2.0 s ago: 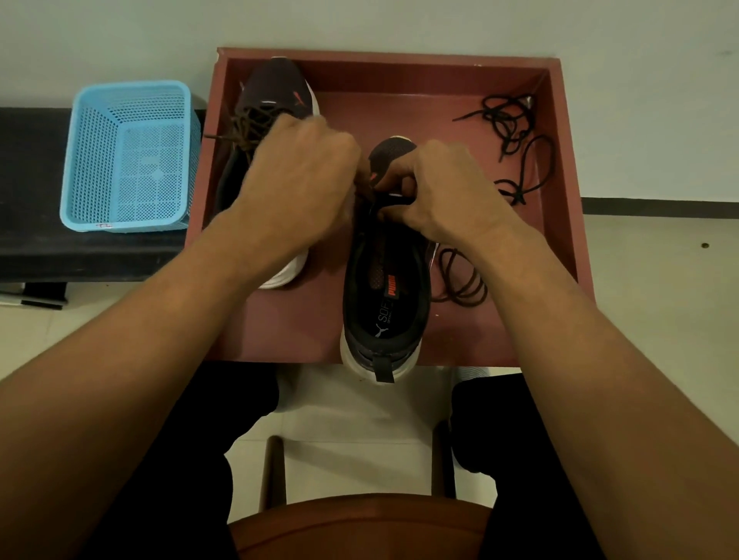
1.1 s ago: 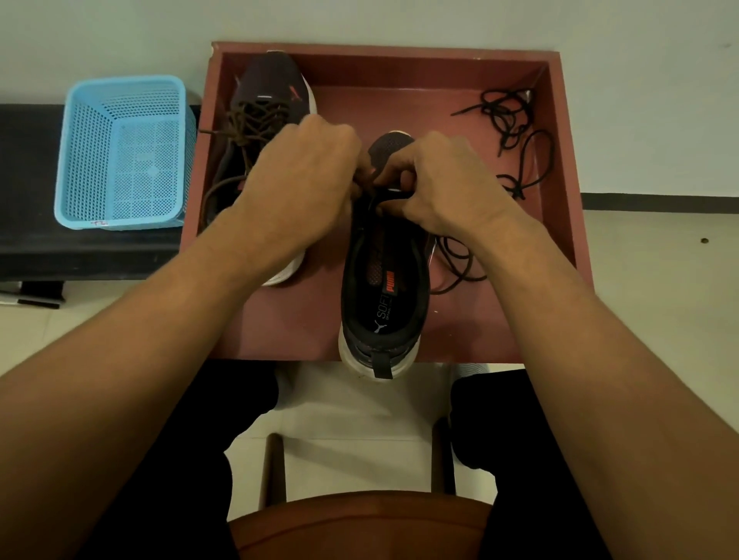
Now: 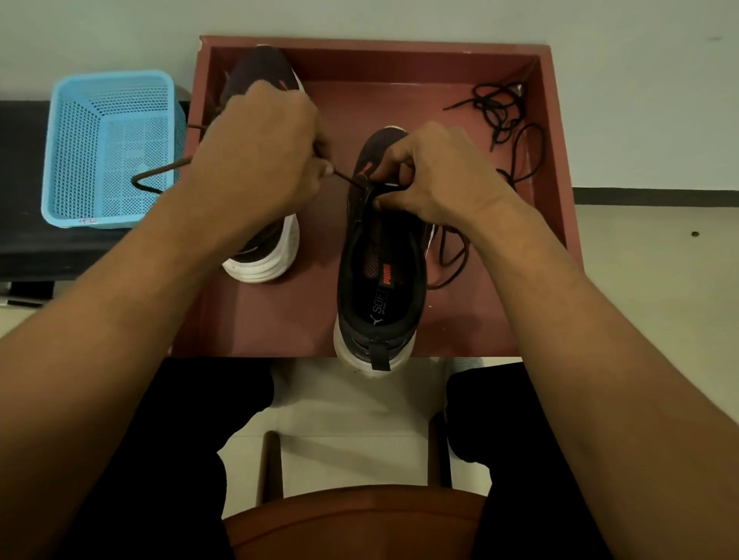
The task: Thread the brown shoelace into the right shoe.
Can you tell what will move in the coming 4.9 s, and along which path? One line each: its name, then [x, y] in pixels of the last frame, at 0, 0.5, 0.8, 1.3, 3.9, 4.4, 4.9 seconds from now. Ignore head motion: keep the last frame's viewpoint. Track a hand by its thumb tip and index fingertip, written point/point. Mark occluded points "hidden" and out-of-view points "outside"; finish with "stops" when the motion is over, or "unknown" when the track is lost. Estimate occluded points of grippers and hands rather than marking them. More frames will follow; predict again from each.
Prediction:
dark sneaker with white sole: [382, 254] [385, 252] [382, 252] [385, 251] [402, 239] stops
brown shoelace: [350, 180] [435, 219] [440, 225] [434, 217] hidden hidden hidden
left hand: [331, 161]/[330, 157] [358, 185]/[364, 182] [353, 180]/[365, 184] [346, 175]/[369, 180] unknown
right hand: [375, 200]/[376, 174] [450, 145]/[446, 157] [408, 198]/[411, 183] [416, 193]/[402, 179] unknown

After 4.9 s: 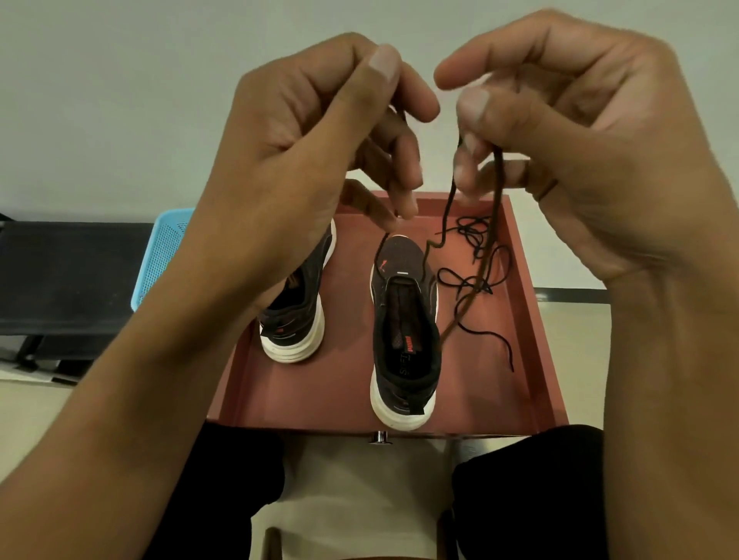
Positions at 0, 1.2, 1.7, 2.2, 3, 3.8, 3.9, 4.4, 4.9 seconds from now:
brown shoelace: hidden [442, 324] [373, 264] [384, 256] [405, 277] [415, 284] stops

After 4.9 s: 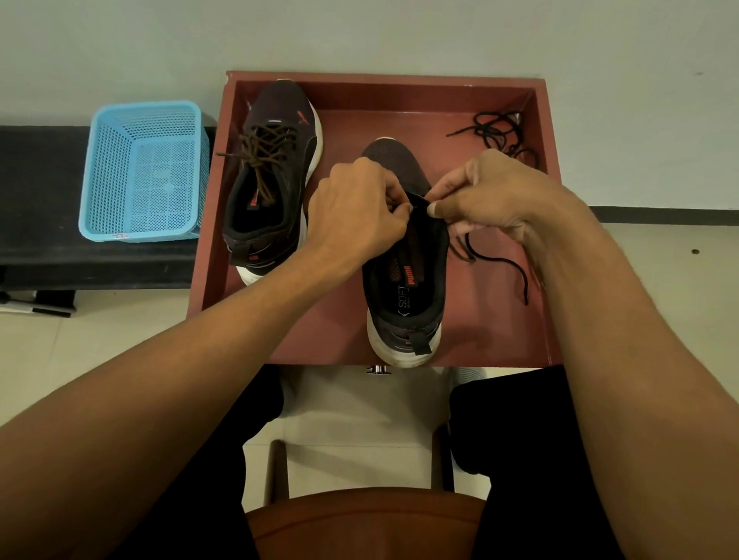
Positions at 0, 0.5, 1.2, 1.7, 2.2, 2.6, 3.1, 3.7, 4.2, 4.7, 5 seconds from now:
brown shoelace: [418, 200] [417, 201] [423, 204] [436, 205] [425, 210] [444, 214] [421, 210] [426, 210] [428, 213] [412, 205] [411, 206]
left hand: [410, 203]/[403, 201] [409, 204]/[405, 201] [414, 210]/[409, 200] [413, 210]/[410, 201] [408, 214]/[406, 201] [400, 212]/[402, 202] [398, 212]/[372, 190] [396, 222]/[356, 240] [374, 230]/[354, 242] [371, 222]/[357, 235] [368, 218]/[356, 231]
right hand: [436, 214]/[429, 212] [428, 212]/[425, 214] [431, 202]/[430, 212] [448, 208]/[447, 209] [426, 208]/[429, 205] [483, 223]/[481, 220] [428, 210]/[425, 208] [469, 219]/[468, 207] [465, 226]/[467, 221] [427, 211]/[426, 199] [445, 220]/[446, 216]

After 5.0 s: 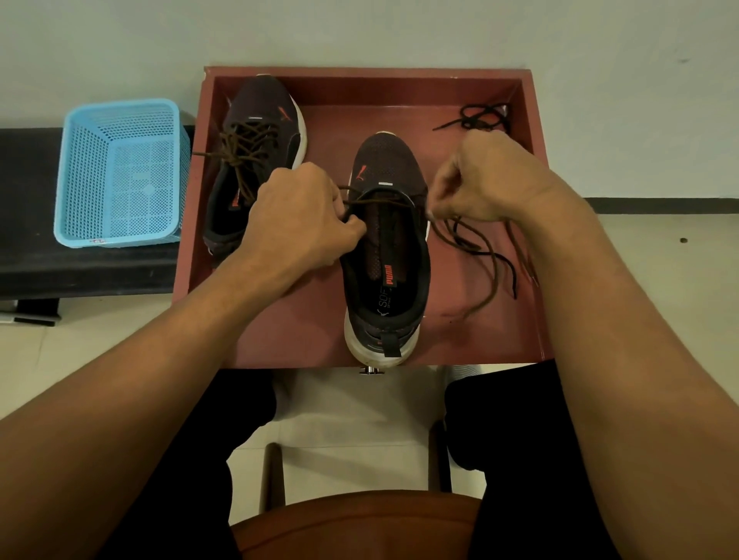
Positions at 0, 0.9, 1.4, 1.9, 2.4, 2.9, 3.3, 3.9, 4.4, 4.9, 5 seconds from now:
brown shoelace: [398, 202] [413, 205] [422, 207] [424, 204] [420, 138] [395, 127] [383, 116] [379, 170] [407, 142] [363, 186] [355, 188]
left hand: [354, 215]/[341, 229] [349, 215]/[334, 230] [341, 211]/[329, 227] [351, 214]/[335, 227] [410, 158]/[404, 150] [401, 145]/[394, 119] [339, 133]/[344, 98] [321, 89]/[331, 115] [341, 121]/[329, 99] [358, 202]/[342, 204] [348, 201]/[343, 199]

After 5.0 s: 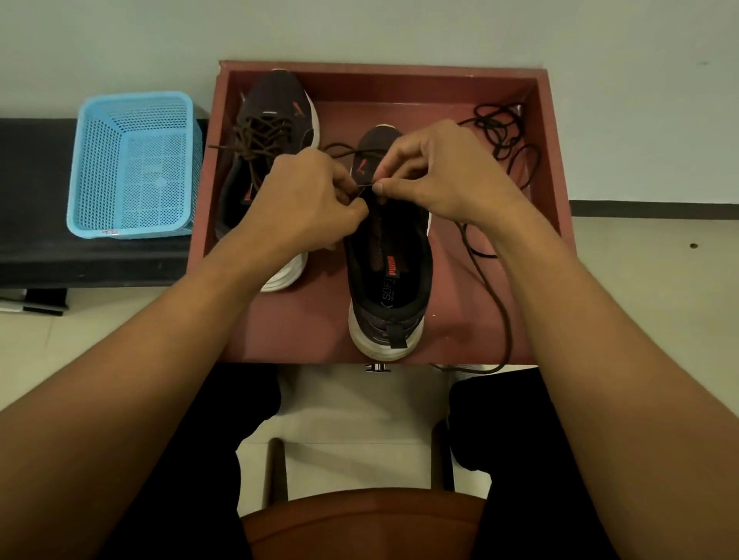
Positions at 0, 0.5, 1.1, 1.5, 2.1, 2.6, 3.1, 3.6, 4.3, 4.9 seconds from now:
dark sneaker with white sole: [389, 242] [388, 242] [395, 244] [395, 246] [396, 247] [397, 247] [402, 246] [408, 250] [430, 248] [427, 250]
brown shoelace: [369, 185] [367, 186] [362, 186] [364, 157] [370, 188] [356, 200] [398, 187] [405, 198] [409, 187] [396, 199]
left hand: [362, 197]/[356, 196] [356, 193]/[357, 190] [355, 179]/[359, 196] [353, 187]/[352, 199] [358, 197]/[369, 190] [317, 193]/[318, 194] [354, 189]/[376, 183] [375, 195]/[380, 193] [386, 197]/[390, 194] [340, 239]/[335, 220]
right hand: [379, 188]/[380, 184] [377, 193]/[377, 193] [368, 189]/[370, 187] [375, 206]/[380, 193] [379, 197]/[377, 188] [379, 205]/[378, 189] [413, 208]/[438, 175] [423, 211]/[439, 200] [441, 203]/[451, 194] [438, 205]/[449, 203]

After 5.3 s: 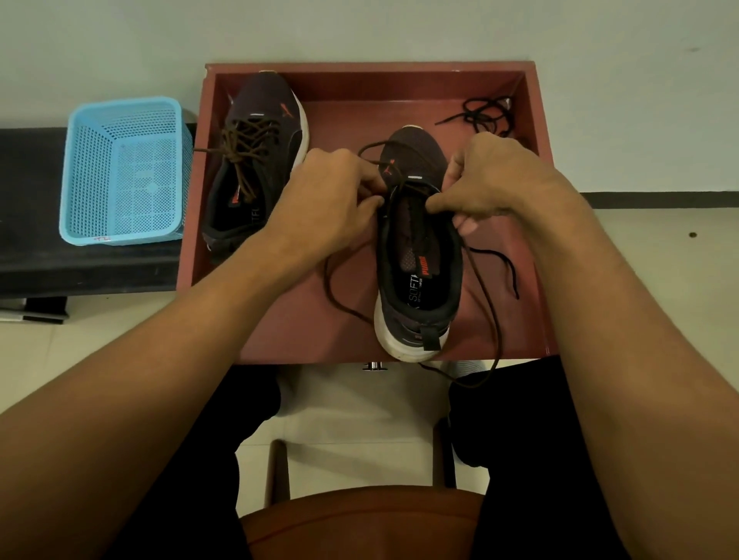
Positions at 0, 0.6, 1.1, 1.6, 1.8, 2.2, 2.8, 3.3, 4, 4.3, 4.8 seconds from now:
brown shoelace: [396, 179] [390, 195] [394, 185] [384, 205] [376, 213] [387, 185] [376, 195] [382, 187] [391, 176] [345, 204] [385, 146]
left hand: [377, 198]/[383, 194] [323, 256]/[314, 247] [383, 182]/[387, 179] [360, 214]/[357, 224] [335, 249]/[324, 236] [380, 188]/[385, 182] [348, 201]/[384, 186] [360, 188]/[375, 189] [372, 151]/[381, 148] [351, 128]/[372, 100] [316, 137]/[350, 121]
right hand: [432, 204]/[445, 201] [449, 194]/[458, 196] [433, 200]/[441, 197] [434, 204]/[443, 203] [435, 203]/[444, 203] [435, 198]/[446, 197] [435, 199]/[444, 196] [434, 192]/[444, 191] [424, 140]/[427, 152] [345, 219]/[352, 220] [424, 125]/[432, 155]

